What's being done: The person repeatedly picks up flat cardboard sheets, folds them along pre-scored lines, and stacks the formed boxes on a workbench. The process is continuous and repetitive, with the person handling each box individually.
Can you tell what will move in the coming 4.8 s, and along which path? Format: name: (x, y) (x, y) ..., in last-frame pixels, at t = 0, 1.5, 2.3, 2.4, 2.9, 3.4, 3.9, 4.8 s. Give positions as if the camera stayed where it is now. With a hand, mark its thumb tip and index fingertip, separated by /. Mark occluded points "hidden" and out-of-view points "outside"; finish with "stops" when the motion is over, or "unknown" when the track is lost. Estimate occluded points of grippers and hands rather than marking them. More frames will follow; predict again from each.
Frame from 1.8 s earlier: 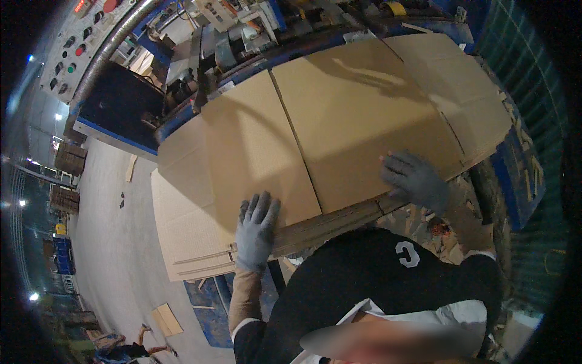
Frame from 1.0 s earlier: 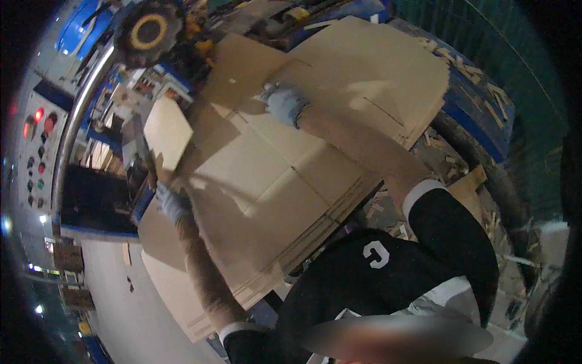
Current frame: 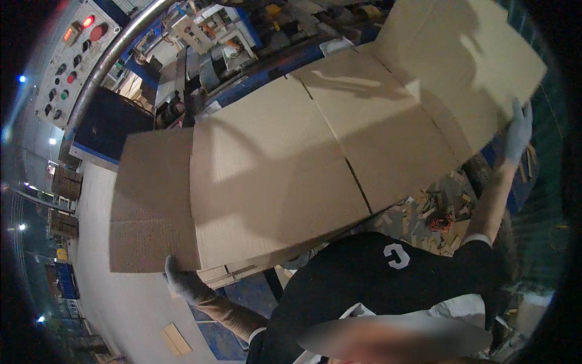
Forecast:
slotted brown cardboard sheet: (323, 150) (293, 20) hidden hidden hidden hidden hidden hidden
slotted brown cardboard sheet: hidden (335, 132) (319, 146) (317, 155) (291, 158) (292, 146) (283, 131) (280, 71)
left hand: (172, 260)/(165, 253) (190, 233)/(174, 239) (177, 259)/(172, 251) (183, 262)/(175, 254) (242, 246)/(248, 222) (200, 182)/(197, 183) (215, 166)/(204, 160) (209, 132)/(198, 122)
right hand: (508, 101)/(509, 92) (457, 114)/(474, 109) (492, 115)/(491, 103) (460, 142)/(462, 128) (383, 194)/(369, 181) (398, 77)/(399, 73) (377, 68)/(383, 62) (367, 90)/(366, 75)

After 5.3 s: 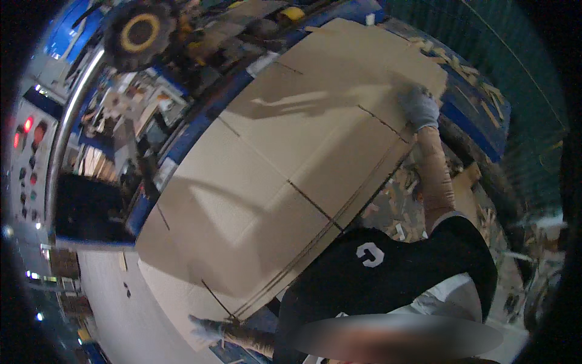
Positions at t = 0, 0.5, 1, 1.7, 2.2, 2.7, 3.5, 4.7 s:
slotted brown cardboard sheet: (273, 164) (259, 188) (245, 206) (222, 163) (213, 113) (206, 58) hidden hidden
slotted brown cardboard sheet: hidden hidden (369, 77) (369, 77) (369, 77) (284, 158) (250, 202) (183, 110)
left hand: (194, 318)/(191, 332) (187, 319)/(177, 317) (236, 284)/(220, 269) (214, 240)/(200, 222) (181, 184)/(163, 174) (184, 306)/(180, 324) (243, 291)/(231, 276) (182, 216)/(154, 219)
right hand: (402, 95)/(415, 90) (428, 60)/(426, 56) (357, 199)/(339, 194) (322, 168)/(303, 136) (263, 114)/(263, 101) (405, 79)/(416, 72) (362, 207)/(347, 204) (302, 113)/(292, 104)

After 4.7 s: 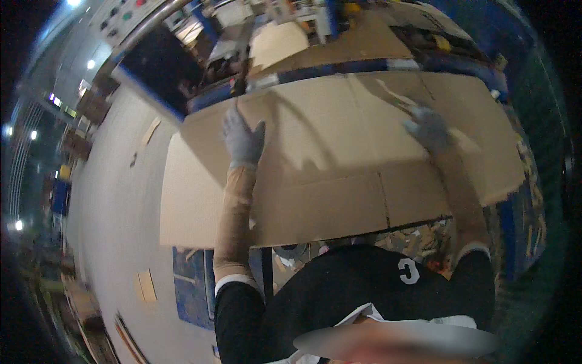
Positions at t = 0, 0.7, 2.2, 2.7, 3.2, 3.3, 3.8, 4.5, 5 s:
slotted brown cardboard sheet: (341, 146) (358, 147) (339, 116) (330, 77) hidden hidden hidden hidden hidden
slotted brown cardboard sheet: hidden hidden (350, 186) (350, 186) (353, 164) (354, 162) (350, 159) (356, 145) (357, 138)
stack of flat cardboard sheets: (332, 232) (332, 232) (332, 232) (332, 232) (365, 199) (352, 197) (337, 205) (352, 209) (352, 209)
left hand: (256, 125)/(228, 109) (188, 207)/(174, 213) (260, 171)/(264, 146) (263, 108)/(259, 91) (190, 242)/(176, 251) (196, 238)/(181, 245) (225, 225)/(205, 222) (199, 218)/(188, 211) (150, 207)/(147, 200)
right hand: (411, 121)/(408, 109) (491, 164)/(501, 166) (396, 174)/(397, 144) (376, 91)/(378, 82) (473, 184)/(483, 177) (469, 186)/(481, 179) (473, 191)/(486, 189) (480, 179)/(490, 176) (493, 167)/(499, 162)

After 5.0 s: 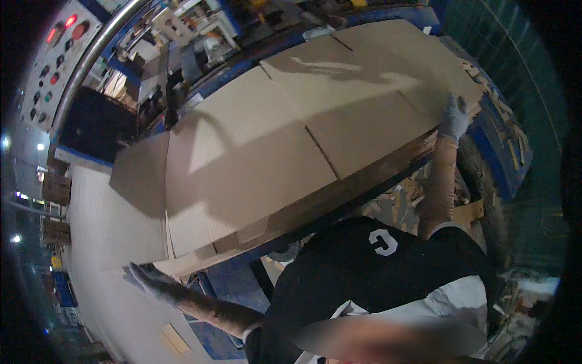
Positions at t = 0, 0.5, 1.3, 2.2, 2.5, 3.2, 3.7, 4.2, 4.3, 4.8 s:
slotted brown cardboard sheet: (296, 127) (299, 150) (265, 96) hidden hidden hidden hidden hidden hidden hidden
slotted brown cardboard sheet: hidden hidden (302, 157) (310, 121) (302, 113) (270, 133) (275, 125) (266, 127) (259, 121) (250, 91)
left hand: (134, 269)/(130, 264) (183, 257)/(172, 247) (224, 167)/(216, 144) (161, 253)/(162, 269) (145, 269)/(146, 268) (237, 226)/(243, 199) (209, 194)/(191, 179) (219, 196)/(190, 178) (235, 211)/(201, 183) (215, 172)/(200, 149)
right hand: (449, 101)/(454, 94) (447, 148)/(450, 131) (347, 121)/(337, 93) (456, 100)/(463, 94) (473, 64)/(475, 56) (384, 171)/(375, 161) (386, 69)/(386, 64) (378, 75)/(380, 66) (385, 96)/(384, 75) (367, 120)/(355, 93)

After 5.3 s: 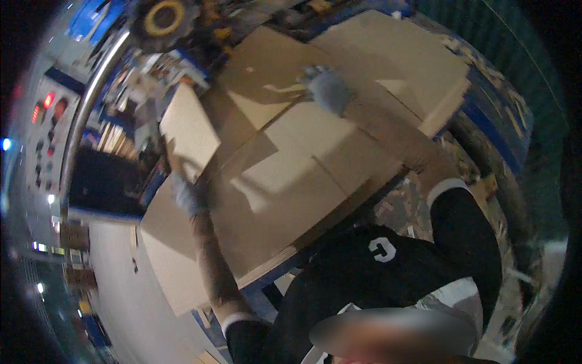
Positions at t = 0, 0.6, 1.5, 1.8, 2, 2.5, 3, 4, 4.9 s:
slotted brown cardboard sheet: (236, 109) (208, 107) (208, 107) hidden hidden hidden hidden hidden hidden
slotted brown cardboard sheet: (300, 155) (299, 147) (293, 163) (281, 174) (276, 165) (244, 138) (229, 98) hidden hidden
slotted brown cardboard sheet: hidden hidden hidden (388, 65) (388, 65) (388, 65) (388, 65) (263, 163) (266, 173)
left hand: (198, 175)/(177, 169) (183, 286)/(181, 298) (175, 290)/(168, 286) (216, 274)/(206, 260) (254, 255)/(254, 232) (220, 216)/(211, 195) (200, 166)/(179, 157) (145, 319)/(136, 311) (241, 264)/(240, 244)
right hand: (314, 94)/(307, 78) (428, 81)/(437, 74) (456, 87)/(456, 75) (392, 176)/(379, 160) (382, 184)/(365, 167) (345, 152)/(327, 123) (299, 92)/(296, 79) (438, 70)/(447, 63) (366, 194)/(348, 181)

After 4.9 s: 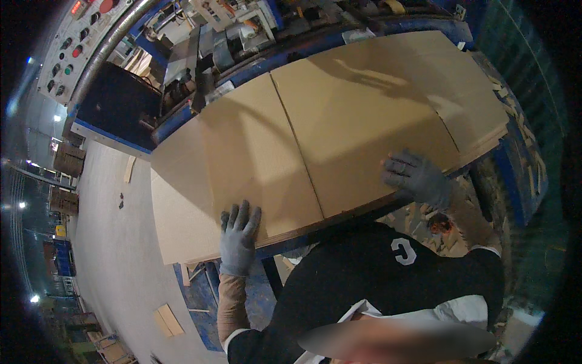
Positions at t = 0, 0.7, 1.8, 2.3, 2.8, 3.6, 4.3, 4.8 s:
slotted brown cardboard sheet: (305, 141) (296, 83) hidden hidden hidden hidden hidden hidden
slotted brown cardboard sheet: (455, 91) (455, 91) (340, 124) (321, 152) (304, 125) (301, 11) hidden hidden
slotted brown cardboard sheet: hidden hidden hidden (454, 85) (454, 85) (348, 112) (327, 123) (324, 116)
left hand: (249, 228)/(256, 206) (236, 150)/(233, 126) (123, 248)/(115, 247) (212, 245)/(198, 232) (259, 206)/(262, 182) (178, 220)/(164, 221) (128, 244)/(124, 240) (118, 233)/(118, 225)
right hand: (398, 194)/(386, 176) (370, 109)/(369, 85) (493, 107)/(499, 105) (448, 184)/(448, 169) (393, 174)/(387, 146) (456, 105)/(473, 100) (496, 97)/(505, 95) (503, 93)/(502, 85)

